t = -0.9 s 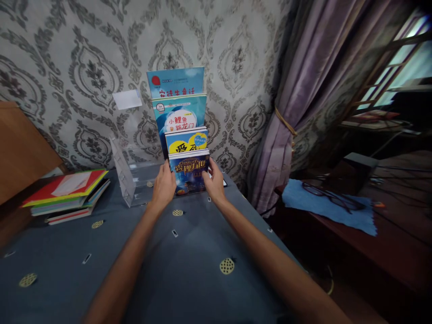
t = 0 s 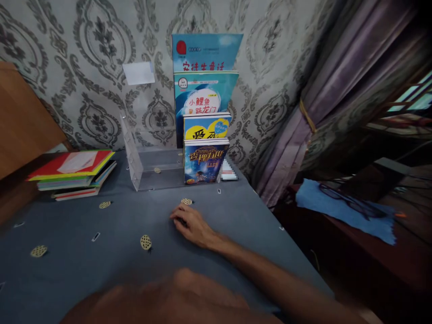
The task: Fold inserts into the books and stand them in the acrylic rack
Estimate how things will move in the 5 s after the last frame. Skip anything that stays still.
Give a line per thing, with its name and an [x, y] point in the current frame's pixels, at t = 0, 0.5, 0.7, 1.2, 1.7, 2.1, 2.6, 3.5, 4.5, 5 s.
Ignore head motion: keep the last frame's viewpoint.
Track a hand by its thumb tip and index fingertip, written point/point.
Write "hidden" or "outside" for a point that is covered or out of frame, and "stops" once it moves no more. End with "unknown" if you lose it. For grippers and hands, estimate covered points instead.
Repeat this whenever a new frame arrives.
red and pink picture book: [74, 164] [74, 164] [74, 164] [74, 164] [74, 164] [74, 164] [74, 164] [75, 162] [69, 168] [79, 215]
right hand: [177, 220]/[170, 220] [178, 212]/[176, 217] [185, 199]/[183, 206] [204, 184]/[198, 189] [218, 179]/[218, 176] [214, 181]/[219, 170] [213, 183]/[218, 169] [202, 191]/[198, 190] [200, 194]/[195, 194] [199, 195]/[194, 195]

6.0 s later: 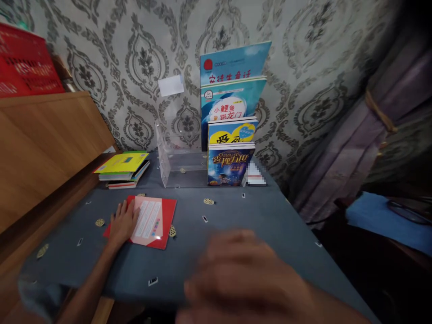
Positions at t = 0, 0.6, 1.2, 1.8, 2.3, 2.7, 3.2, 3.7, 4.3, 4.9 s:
red and pink picture book: [144, 221] [180, 214] [188, 221] [187, 221] [187, 221] [184, 220] [184, 220] [186, 230] [191, 231] [184, 222]
left hand: [136, 209]/[132, 202] [164, 212]/[161, 205] [172, 209]/[166, 205] [178, 207]/[182, 201] [196, 204]/[202, 199] [196, 204]/[200, 200] [196, 204]/[199, 200] [203, 214]/[207, 211] [203, 214]/[200, 211] [206, 212]/[205, 200]

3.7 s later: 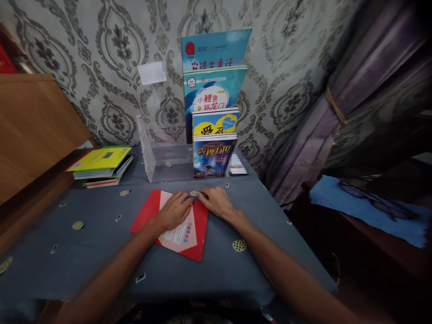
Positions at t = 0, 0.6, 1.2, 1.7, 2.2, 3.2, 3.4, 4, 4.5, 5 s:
left hand: [190, 205]/[194, 202] [190, 205]/[187, 202] [192, 204]/[191, 192] [201, 228]/[203, 206] [202, 215]/[199, 213] [200, 220]/[199, 218] [198, 218]/[197, 217] stops
right hand: [198, 193]/[201, 199] [196, 221]/[203, 221] [188, 223]/[193, 230] [205, 187]/[201, 189] [209, 190]/[206, 195] [208, 194]/[205, 199] stops

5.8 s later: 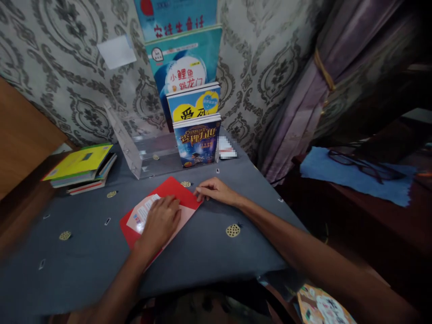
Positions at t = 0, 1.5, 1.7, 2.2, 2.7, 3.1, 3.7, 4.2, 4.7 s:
red and pink picture book: [161, 216] [176, 199] [177, 202] stops
left hand: [177, 208]/[179, 203] [188, 222]/[186, 214] [201, 235]/[199, 220] [197, 228]/[198, 217] [195, 225]/[198, 217] [194, 228]/[197, 220] [178, 216]/[183, 207] stops
right hand: [193, 188]/[193, 196] [188, 185]/[183, 177] [189, 186]/[184, 179] [199, 203]/[194, 207] [198, 203]/[194, 208] [197, 206]/[194, 211] [196, 210]/[191, 211] stops

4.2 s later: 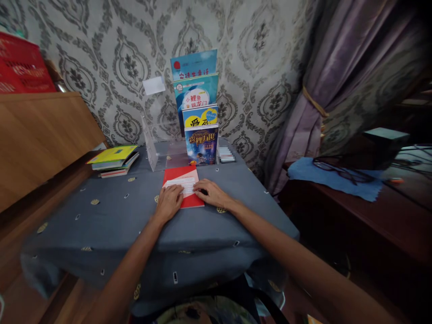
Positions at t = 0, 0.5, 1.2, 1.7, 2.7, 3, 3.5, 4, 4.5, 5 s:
red and pink picture book: [182, 186] [181, 186] [183, 189] [184, 189] [183, 189] [177, 191] [177, 192] [178, 193] [178, 193] [175, 196]
left hand: [181, 194]/[185, 189] [182, 194]/[185, 189] [172, 180]/[175, 175] [173, 180]/[175, 175] [169, 180]/[172, 176] [162, 178]/[168, 176] [159, 180]/[167, 175] [160, 181]/[167, 175] [164, 183]/[167, 176] [163, 185]/[169, 177]
right hand: [196, 192]/[191, 193] [196, 192]/[192, 193] [194, 179]/[191, 176] [194, 178]/[191, 174] [196, 180]/[192, 177] [192, 183]/[190, 180] [192, 183]/[188, 180] [189, 176]/[187, 170] [191, 183]/[187, 180] [193, 219]/[184, 198]

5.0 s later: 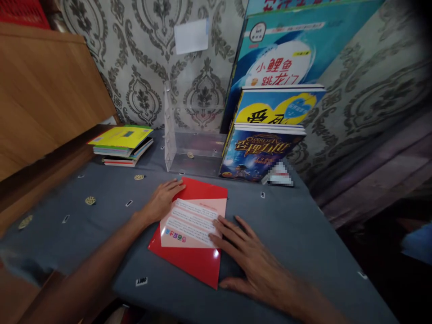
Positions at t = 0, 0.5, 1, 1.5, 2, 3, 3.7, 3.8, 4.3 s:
red and pink picture book: [192, 225] [193, 223] [194, 224] [196, 235] [196, 235] [210, 168] [205, 174] [207, 175] [204, 172]
left hand: [176, 197]/[186, 186] [174, 197]/[186, 187] [172, 196]/[186, 188] [176, 197]/[188, 194] [177, 196]/[189, 194] [186, 172]/[190, 167] [183, 171]/[189, 175] [184, 172]/[190, 175] [183, 172]/[187, 171]
right hand: [219, 287]/[206, 237] [209, 299]/[195, 251] [215, 282]/[202, 262] [214, 299]/[200, 279] [198, 296]/[180, 280] [240, 176]/[235, 173] [233, 183]/[227, 180] [233, 183]/[227, 179] [230, 181]/[223, 177]

